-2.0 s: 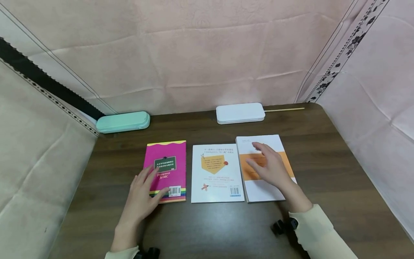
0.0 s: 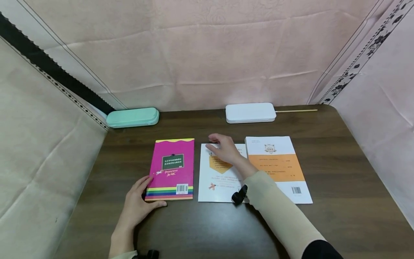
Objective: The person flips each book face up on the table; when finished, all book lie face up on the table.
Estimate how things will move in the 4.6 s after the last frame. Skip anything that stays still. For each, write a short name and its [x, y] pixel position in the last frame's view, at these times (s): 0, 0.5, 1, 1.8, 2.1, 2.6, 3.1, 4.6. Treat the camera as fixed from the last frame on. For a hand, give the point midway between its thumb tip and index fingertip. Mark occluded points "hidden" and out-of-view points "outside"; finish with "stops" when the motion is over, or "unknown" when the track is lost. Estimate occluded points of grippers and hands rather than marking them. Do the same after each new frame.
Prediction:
pink ABC book: [171, 169] [171, 169] [171, 167] [173, 160] [171, 158] [164, 152] [162, 154] [176, 169]
left hand: [158, 188] [155, 188] [153, 189] [153, 188] [149, 188] [147, 184] [147, 185] [143, 175]
right hand: [206, 141] [195, 142] [192, 138] [190, 134] [187, 130] [186, 122] [186, 121] [205, 148]

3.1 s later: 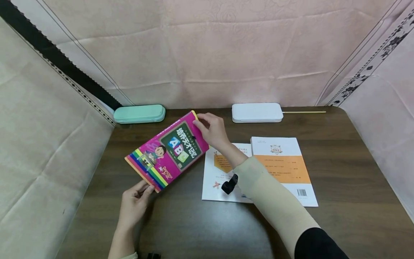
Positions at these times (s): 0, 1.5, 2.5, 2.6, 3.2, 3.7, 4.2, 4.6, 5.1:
pink ABC book: [168, 151] [181, 167] [176, 166] [175, 166] [171, 166] stops
left hand: [152, 181] [148, 172] [150, 181] [150, 183] [152, 185] [154, 180] [190, 179] [211, 187] [213, 192]
right hand: [192, 119] [211, 147] [202, 151] [201, 150] [194, 144] [203, 138] [224, 143] [228, 150] [229, 151]

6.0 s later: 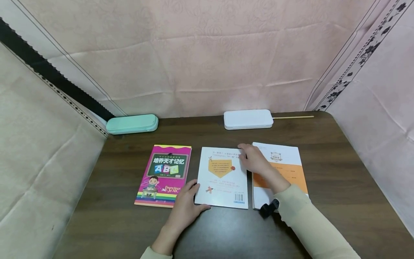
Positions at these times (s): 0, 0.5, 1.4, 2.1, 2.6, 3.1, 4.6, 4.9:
white book with cartoon cat cover: [222, 177] [222, 176] [224, 163] [219, 160] [217, 165] [214, 171] [214, 178] [215, 179]
left hand: [205, 195] [204, 194] [198, 184] [203, 188] [197, 183] [180, 172] [188, 172] [192, 177]
right hand: [237, 150] [240, 149] [243, 140] [241, 129] [231, 130] [221, 137] [242, 161] [238, 158]

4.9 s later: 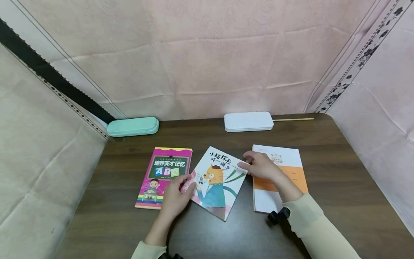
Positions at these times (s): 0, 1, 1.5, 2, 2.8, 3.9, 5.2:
white and orange book: [279, 178] [279, 178] [279, 178] [279, 178] [279, 178] [281, 180] [289, 188]
left hand: [193, 179] [201, 187] [214, 187] [230, 191] [252, 200] [257, 203] [258, 202]
right hand: [239, 160] [234, 151] [254, 144] [269, 146] [286, 148] [293, 150] [315, 161]

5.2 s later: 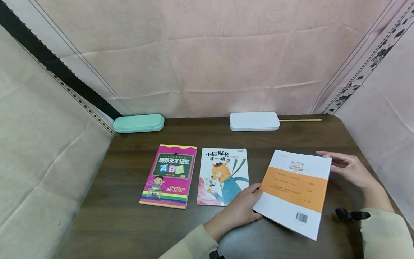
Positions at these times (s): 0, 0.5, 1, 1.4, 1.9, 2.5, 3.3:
white and orange book: [294, 190] [298, 185] [297, 172] [291, 162] [282, 171] [278, 183] [282, 185]
left hand: [262, 203] [268, 204] [266, 196] [261, 189] [266, 206] [254, 190] [262, 185]
right hand: [322, 163] [322, 157] [318, 143] [314, 134] [297, 132] [272, 143] [312, 166]

